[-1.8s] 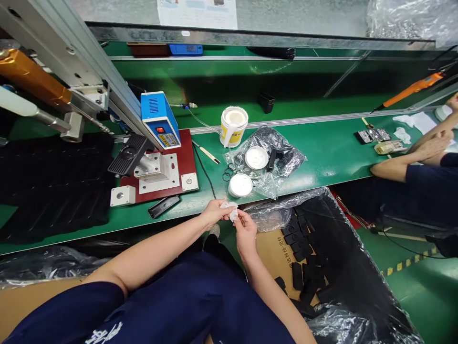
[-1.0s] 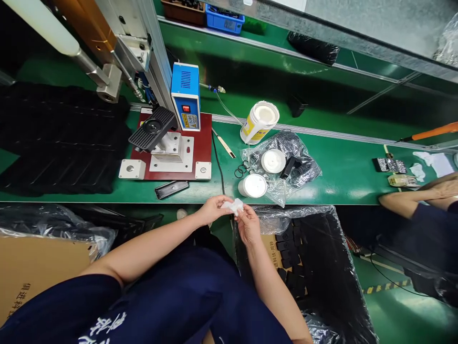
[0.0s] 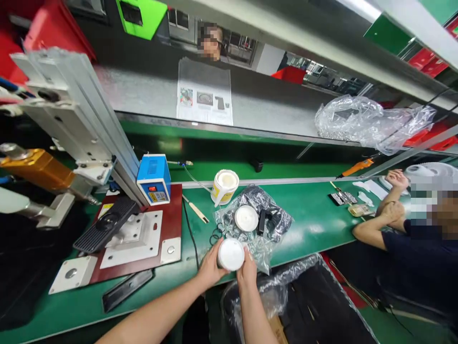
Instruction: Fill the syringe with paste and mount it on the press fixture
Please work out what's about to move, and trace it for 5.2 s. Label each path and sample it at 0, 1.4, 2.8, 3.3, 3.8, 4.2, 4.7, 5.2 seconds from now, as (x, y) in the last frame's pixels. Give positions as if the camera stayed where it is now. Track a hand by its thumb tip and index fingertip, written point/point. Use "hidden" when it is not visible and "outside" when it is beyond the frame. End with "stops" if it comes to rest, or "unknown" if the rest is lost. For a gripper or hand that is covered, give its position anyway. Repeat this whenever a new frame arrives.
crumpled white wipe: (245, 248) (271, 236) hidden (203, 248) (202, 263) (197, 268) (192, 271) (187, 273)
tall white lidded cup: (230, 255) (257, 110) (249, 111) stops
black plastic housing: hidden hidden outside (31, 190) (54, 186) (57, 179) (74, 172) (88, 166)
left hand: (229, 274)/(226, 237) (264, 122)/(244, 103) outside (47, 198)/(40, 196) (71, 199)/(50, 181) (75, 184)/(25, 166) (102, 160)/(81, 148) (27, 168)/(45, 167)
right hand: (244, 245)/(242, 246) (270, 231)/(267, 230) unknown

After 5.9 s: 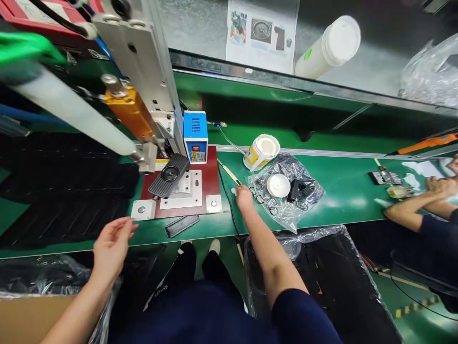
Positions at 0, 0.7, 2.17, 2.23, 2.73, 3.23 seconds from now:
crumpled white wipe: (235, 191) (238, 201) (248, 228) (258, 223) (252, 210) (245, 233)
left hand: (134, 220)/(132, 219) (161, 249)/(155, 246) (174, 257)/(172, 253) (175, 258)/(173, 254) (180, 261)/(180, 256) (206, 257)/(206, 253)
right hand: (237, 191)/(235, 191) (241, 202)/(240, 200) (255, 224)/(249, 221) (262, 223)/(256, 220) (254, 213)/(249, 210) (245, 236)/(244, 231)

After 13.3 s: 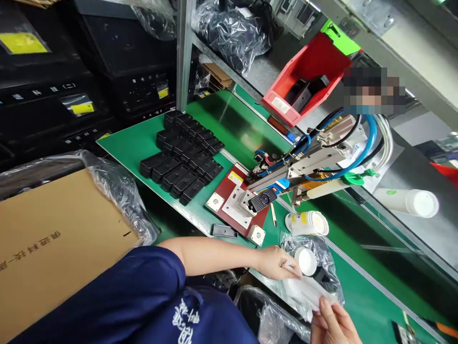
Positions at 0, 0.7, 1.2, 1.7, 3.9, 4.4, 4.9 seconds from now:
white wipe sheet: (306, 291) (298, 269) (308, 282) (316, 293) (306, 262) (321, 272) (314, 281)
left hand: (296, 278)/(298, 277) (292, 254)/(303, 273) unknown
right hand: (320, 296)/(327, 298) (292, 279)/(294, 263) unknown

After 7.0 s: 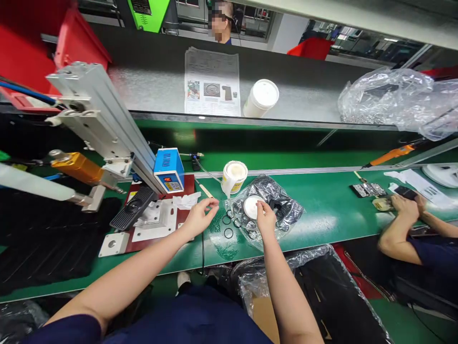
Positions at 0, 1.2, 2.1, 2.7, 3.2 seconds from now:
round white tub lid: (253, 206) (258, 200) (237, 169) stops
left hand: (217, 207)/(218, 205) (235, 174)/(237, 176) (228, 166)/(224, 160) (228, 167)/(229, 162) (229, 168)/(229, 161)
right hand: (260, 203)/(257, 203) (273, 198)/(272, 196) (235, 178)/(234, 174) (242, 169)/(243, 162) (244, 168)/(243, 163)

